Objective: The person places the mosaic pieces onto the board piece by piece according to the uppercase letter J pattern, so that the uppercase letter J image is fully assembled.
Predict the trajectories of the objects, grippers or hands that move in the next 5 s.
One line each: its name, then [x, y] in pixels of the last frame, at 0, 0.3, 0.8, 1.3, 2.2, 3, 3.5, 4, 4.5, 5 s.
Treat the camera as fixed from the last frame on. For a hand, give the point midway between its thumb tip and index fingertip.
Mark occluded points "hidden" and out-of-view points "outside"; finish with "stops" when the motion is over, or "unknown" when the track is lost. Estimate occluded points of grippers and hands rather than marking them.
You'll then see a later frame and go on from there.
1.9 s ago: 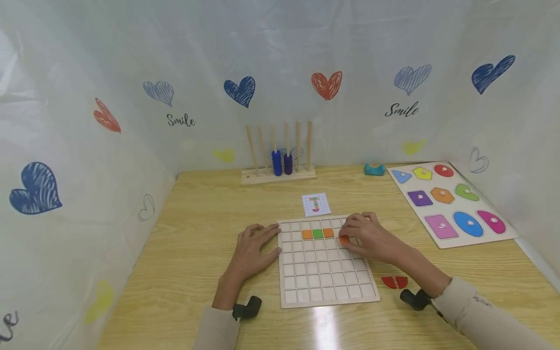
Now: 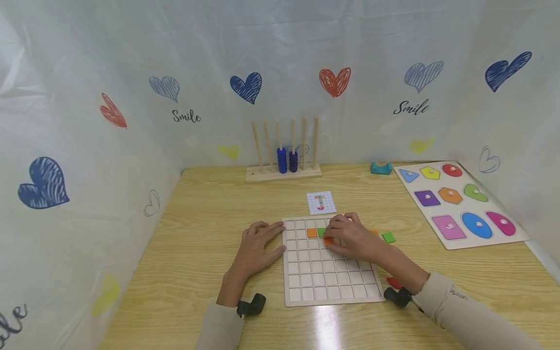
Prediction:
right hand: [324, 246] [322, 246] [320, 247] [325, 245] [346, 243] [362, 241] [369, 242] [376, 241] [383, 243] [387, 242]

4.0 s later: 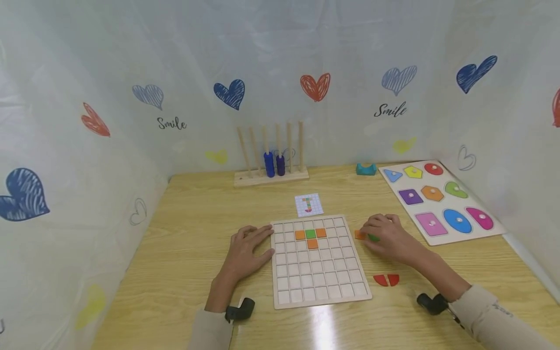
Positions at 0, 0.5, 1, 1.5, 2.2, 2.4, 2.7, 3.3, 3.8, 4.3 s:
green square tile: [374, 237] [374, 237] [375, 236] [375, 234] [375, 235] [374, 236] [373, 237] [366, 237] [361, 238] [357, 239]
right hand: [361, 240] [368, 241] [372, 241] [373, 238] [374, 238] [373, 239] [371, 241] [363, 241] [359, 242] [354, 243]

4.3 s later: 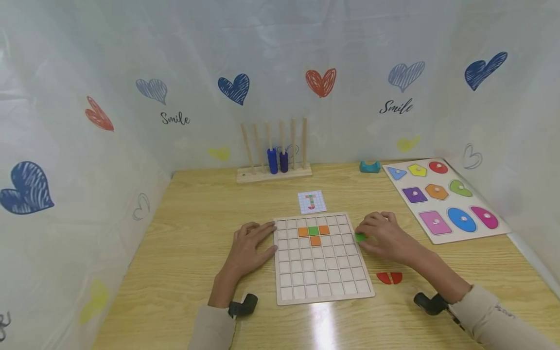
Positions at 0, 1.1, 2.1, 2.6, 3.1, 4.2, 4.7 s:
green square tile: [361, 237] [349, 241] [339, 243] [334, 245] [327, 248] [317, 252] [317, 251]
right hand: [357, 241] [347, 243] [337, 246] [331, 249] [323, 252] [313, 257] [315, 254]

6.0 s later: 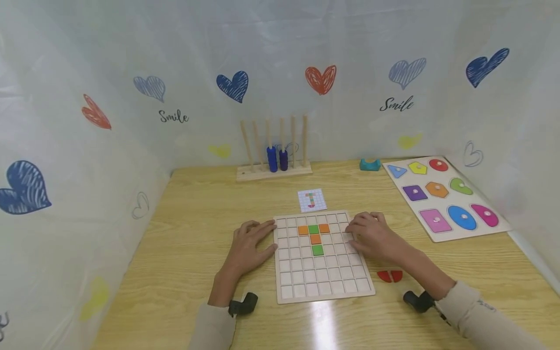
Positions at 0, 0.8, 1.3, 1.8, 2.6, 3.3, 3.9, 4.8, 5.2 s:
orange square tile: [363, 230] [363, 230] [363, 231] [362, 233] [349, 241] [338, 247] [331, 252] [322, 259] [320, 261]
right hand: [347, 240] [361, 234] [364, 234] [363, 237] [347, 245] [337, 251] [330, 257] [321, 263] [319, 265]

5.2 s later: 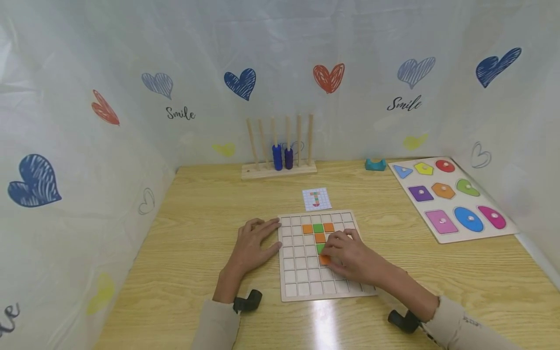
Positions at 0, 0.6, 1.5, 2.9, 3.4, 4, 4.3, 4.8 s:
right hand: [324, 264] [325, 265] [349, 264] [385, 273] [395, 279] [399, 280] [399, 279] [394, 279]

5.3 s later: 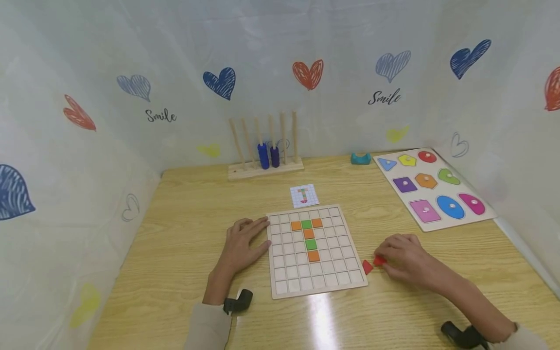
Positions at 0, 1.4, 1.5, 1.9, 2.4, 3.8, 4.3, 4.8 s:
red quarter-circle tile: [379, 261] [331, 262] [328, 263] [320, 266] [316, 268] stops
right hand: [378, 265] [328, 264] [326, 265] [319, 267] [315, 269] [315, 269] [332, 264] [355, 263]

